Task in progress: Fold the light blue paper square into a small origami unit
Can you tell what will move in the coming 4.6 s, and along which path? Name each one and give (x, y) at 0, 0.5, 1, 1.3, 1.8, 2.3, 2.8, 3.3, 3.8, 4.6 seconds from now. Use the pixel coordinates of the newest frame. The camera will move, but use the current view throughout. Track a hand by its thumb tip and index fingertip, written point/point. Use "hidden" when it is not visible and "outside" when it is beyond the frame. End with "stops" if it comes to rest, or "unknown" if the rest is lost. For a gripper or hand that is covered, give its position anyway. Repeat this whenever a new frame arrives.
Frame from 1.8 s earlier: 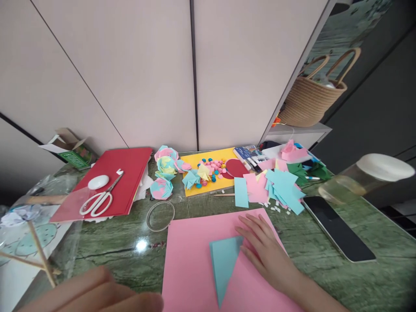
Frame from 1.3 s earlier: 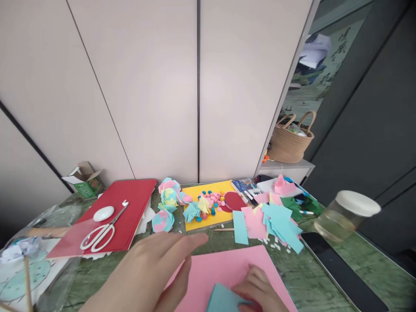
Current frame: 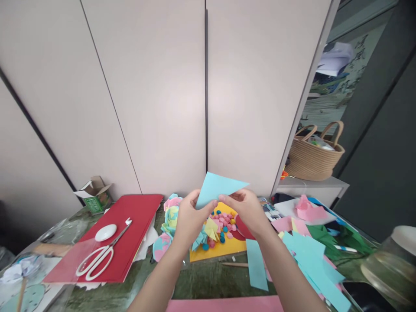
light blue paper square: (216, 187) (217, 184) (221, 192) (222, 193) (214, 184) (220, 189) (211, 186) (211, 189) (214, 201) (214, 198)
left hand: (216, 201)/(213, 197) (210, 199)/(205, 194) (211, 203)/(208, 200) (214, 207)/(210, 205) (204, 194)/(202, 194) (209, 197)/(214, 194) (199, 191)/(200, 191) (198, 190)/(199, 191) (205, 199)/(207, 198) (208, 202)/(206, 198)
right hand: (222, 197)/(221, 201) (227, 191)/(225, 189) (226, 195)/(224, 194) (226, 195)/(225, 194) (227, 194)/(228, 196) (226, 194)/(230, 203) (226, 199)/(224, 182) (222, 206)/(216, 195) (227, 204)/(214, 203) (229, 201)/(220, 199)

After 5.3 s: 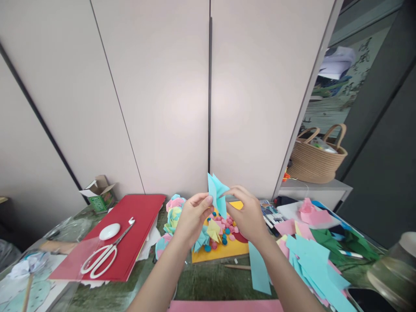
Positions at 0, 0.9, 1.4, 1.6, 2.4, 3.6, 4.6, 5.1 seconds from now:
light blue paper square: (217, 193) (213, 188) (210, 185) (208, 185) (210, 212) (217, 205) (225, 214) (225, 215)
left hand: (212, 198)/(214, 196) (207, 195)/(209, 193) (207, 196)/(208, 188) (203, 192)/(206, 186) (207, 209)/(213, 196) (217, 211)/(215, 196) (221, 213)/(225, 202) (219, 214)/(223, 198)
right hand: (226, 201)/(222, 201) (226, 199)/(222, 200) (223, 200)/(218, 199) (224, 199)/(220, 198) (227, 215)/(220, 206) (228, 201)/(229, 185) (234, 193)/(232, 188) (235, 193)/(233, 191)

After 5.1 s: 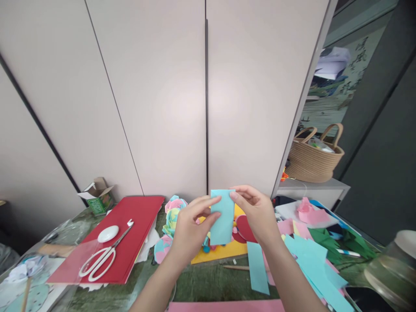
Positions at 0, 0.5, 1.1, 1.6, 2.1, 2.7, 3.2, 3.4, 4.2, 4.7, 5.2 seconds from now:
light blue paper square: (222, 217) (223, 217) (225, 219) (225, 219) (241, 263) outside outside hidden hidden outside outside
left hand: (217, 215)/(220, 199) (217, 214)/(219, 197) (217, 215)/(219, 196) (220, 218)/(220, 196) (232, 269)/(227, 226) outside unknown
right hand: (232, 194)/(231, 192) (233, 193)/(232, 195) (236, 193)/(234, 198) (232, 195)/(234, 205) (247, 235)/(250, 247) outside outside outside outside outside outside

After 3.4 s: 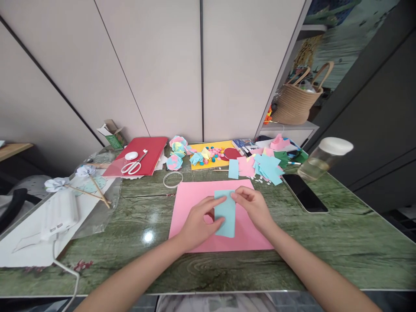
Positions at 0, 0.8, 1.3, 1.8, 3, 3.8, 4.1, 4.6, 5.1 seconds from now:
light blue paper square: (225, 213) (227, 215) (224, 211) (221, 208) (217, 203) (216, 200) (214, 200) stops
left hand: (221, 218)/(227, 198) (223, 222)/(227, 197) (222, 219)/(224, 193) (221, 216)/(220, 190) (218, 211)/(215, 185) (218, 209)/(212, 184) (219, 209)/(212, 183) (219, 209)/(216, 187) (218, 209)/(216, 187)
right hand: (233, 195)/(236, 202) (234, 193)/(238, 202) (229, 199)/(235, 206) (227, 203)/(232, 209) (225, 204)/(227, 211) (224, 204)/(226, 211) (222, 206)/(225, 213) stops

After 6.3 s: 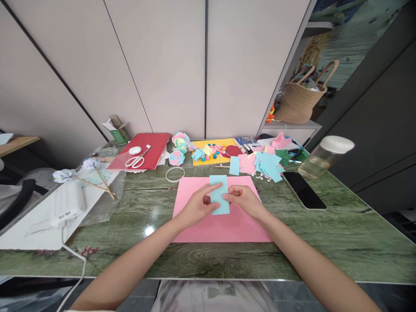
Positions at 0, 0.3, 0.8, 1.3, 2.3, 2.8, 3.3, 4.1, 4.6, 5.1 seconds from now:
light blue paper square: (219, 194) (218, 192) (217, 189) (215, 187) (218, 199) (218, 194) (217, 198) (216, 203) (215, 204) (215, 197)
left hand: (221, 205)/(223, 185) (220, 205)/(221, 182) (219, 202)/(218, 179) (217, 199)/(215, 176) (222, 212)/(225, 191) (222, 208)/(219, 189) (222, 212)/(221, 200) (222, 211)/(217, 213) (222, 216)/(213, 214) (220, 210)/(216, 212)
right hand: (224, 196)/(229, 200) (225, 196)/(228, 203) (224, 197)/(228, 202) (225, 197)/(227, 201) (223, 202)/(219, 204) (221, 199)/(217, 197) (218, 203)/(218, 203) (223, 197)/(228, 201) (224, 195)/(227, 198) (226, 190)/(228, 194)

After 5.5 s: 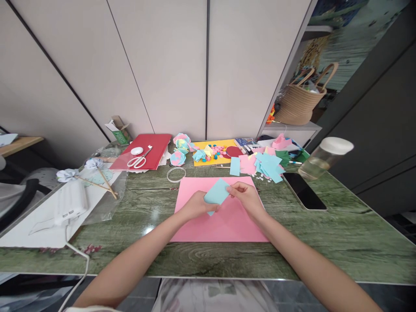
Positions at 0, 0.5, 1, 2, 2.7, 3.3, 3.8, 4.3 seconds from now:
light blue paper square: (217, 194) (217, 189) (220, 187) (225, 187) (220, 209) (219, 197) (218, 192) (218, 192)
left hand: (218, 208)/(216, 210) (216, 207)/(216, 207) (217, 206)/(214, 206) (213, 189)/(217, 194) (219, 205)/(229, 197) (219, 196)/(219, 188) (212, 197)/(215, 186) (213, 196)/(215, 185)
right hand: (229, 188)/(230, 192) (233, 185)/(231, 188) (225, 196)/(228, 198) (242, 182)/(247, 187) (231, 191)/(229, 190) (221, 200)/(224, 180) (230, 190)/(228, 187) (230, 190)/(229, 187)

